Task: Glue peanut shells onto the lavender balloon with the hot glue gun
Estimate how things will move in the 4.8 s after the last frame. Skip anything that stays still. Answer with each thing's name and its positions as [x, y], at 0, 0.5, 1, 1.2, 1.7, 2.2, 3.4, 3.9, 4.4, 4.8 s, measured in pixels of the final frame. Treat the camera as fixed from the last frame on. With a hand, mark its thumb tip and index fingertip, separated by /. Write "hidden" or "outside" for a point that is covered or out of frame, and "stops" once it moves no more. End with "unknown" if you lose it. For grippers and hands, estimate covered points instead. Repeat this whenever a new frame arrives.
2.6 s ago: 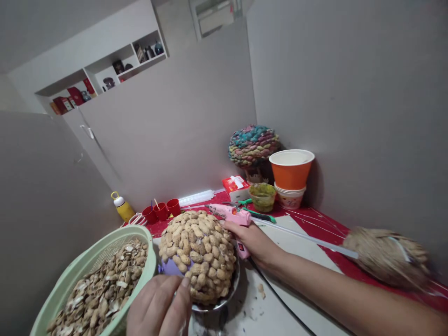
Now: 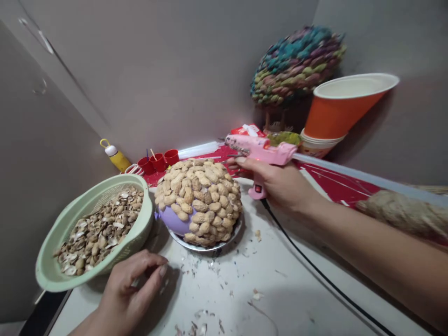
pink hot glue gun: hidden hidden [280, 132] [295, 125] [342, 253] [368, 297] [339, 317] [320, 294] [386, 262] [367, 275]
peanut shell piece: hidden hidden hidden hidden [233, 279] [261, 316] [266, 326] [248, 311] [167, 315] [134, 333]
left hand: [161, 270]/[165, 270] [179, 240]/[182, 224] [171, 257]/[172, 262] [166, 272]/[167, 264] [218, 287]/[217, 274] [229, 305]/outside [259, 322]/[247, 305] [247, 328]/[235, 295] unknown

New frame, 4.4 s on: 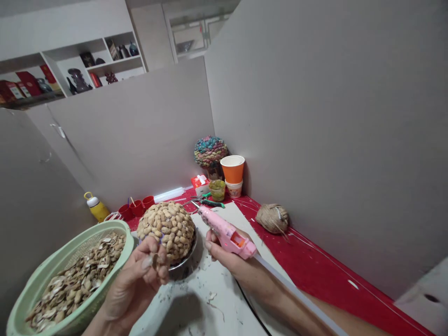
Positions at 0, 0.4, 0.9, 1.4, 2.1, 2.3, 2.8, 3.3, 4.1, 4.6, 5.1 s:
pink hot glue gun: [225, 233] [223, 240] [210, 285] [207, 296] stops
peanut shell piece: [154, 259] [139, 284] [159, 264] [159, 270] [162, 271] [162, 272] [163, 271] [163, 272] [163, 270] [162, 269] [161, 267]
left hand: [154, 261]/[155, 249] [137, 276]/[145, 244] [154, 265]/[157, 247] [157, 268]/[159, 256] [159, 270]/[160, 259] [161, 269]/[160, 257] [160, 270]/[159, 258] [161, 271]/[159, 258] [159, 269]/[158, 256] [158, 267]/[156, 254] [157, 266]/[155, 253]
right hand: [205, 241]/[212, 245] [203, 245]/[213, 254] [195, 298]/[206, 296] [193, 312]/[202, 302] [189, 308]/[204, 304] [192, 307]/[207, 305] [191, 302]/[204, 304] [194, 292]/[203, 301] [195, 291]/[203, 299] [198, 294]/[208, 302] [196, 293]/[209, 302]

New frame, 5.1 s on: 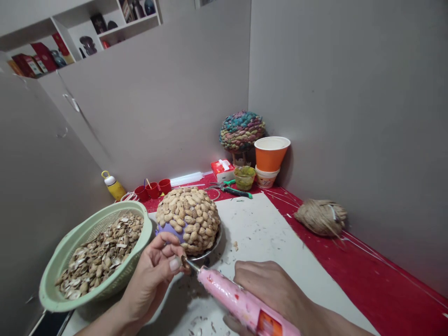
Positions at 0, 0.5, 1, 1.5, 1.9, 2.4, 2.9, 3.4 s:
right hand: [228, 298]/[245, 311] [226, 299]/[246, 312] [228, 300]/[246, 315] [232, 297]/[250, 314] [228, 296]/[247, 312] [235, 303]/[253, 317] [227, 300]/[249, 316] [228, 303]/[233, 308]

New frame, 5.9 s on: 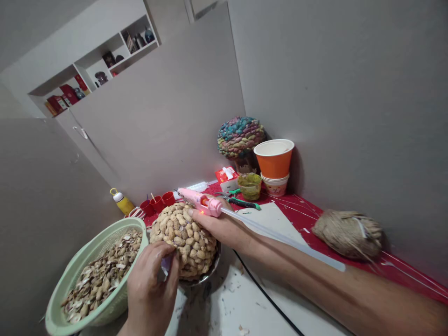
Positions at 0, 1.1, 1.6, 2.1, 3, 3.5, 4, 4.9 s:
left hand: [176, 258]/[177, 254] [167, 260]/[169, 253] [171, 256]/[177, 251] [172, 256]/[176, 253] [159, 297]/[165, 278] [167, 254]/[151, 223] [172, 251]/[157, 220] [170, 252]/[152, 221]

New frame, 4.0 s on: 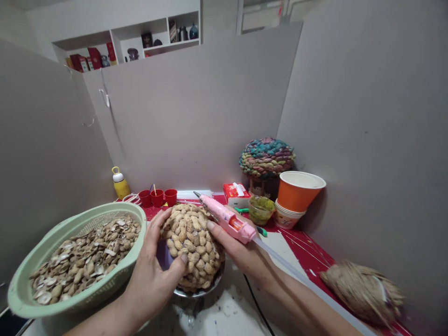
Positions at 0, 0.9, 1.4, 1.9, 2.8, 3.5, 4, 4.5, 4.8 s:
pink hot glue gun: [228, 218] [228, 219] [231, 218] [266, 243] hidden [283, 209] [239, 202] [226, 209] [224, 216]
left hand: [179, 252]/[171, 213] [178, 252]/[165, 213] [145, 253]/[134, 222] [139, 284]/[169, 256] [111, 330]/outside [156, 297]/[160, 269] [162, 292]/[144, 253] [170, 300]/[137, 258] [170, 303]/[137, 262]
right hand: [209, 221]/[208, 223] [209, 222]/[205, 219] [211, 220]/[207, 215] [219, 244]/[215, 238] unknown

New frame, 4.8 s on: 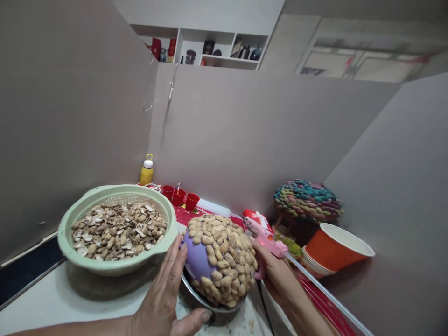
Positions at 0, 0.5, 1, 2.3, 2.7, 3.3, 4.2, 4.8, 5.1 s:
pink hot glue gun: [265, 240] [268, 235] [282, 234] [277, 239] [278, 238] [275, 237] outside hidden hidden
lavender balloon covered in peanut shells: [220, 260] [219, 256] [221, 253] [226, 261] [222, 259] [220, 255] [227, 226] [248, 200] [249, 195]
left hand: [195, 302]/[183, 252] [200, 283]/[180, 231] [197, 266]/[182, 225] [198, 284]/[188, 237] [191, 279]/[189, 236] [201, 275]/[180, 227] [199, 237]/[213, 223] [224, 211]/[245, 209] [231, 210]/[238, 201]
right hand: [246, 238]/[247, 241] [251, 234]/[248, 237] [264, 229]/[251, 229] [259, 239]/[254, 235] [264, 236]/[253, 233] [258, 236]/[253, 235] outside outside unknown

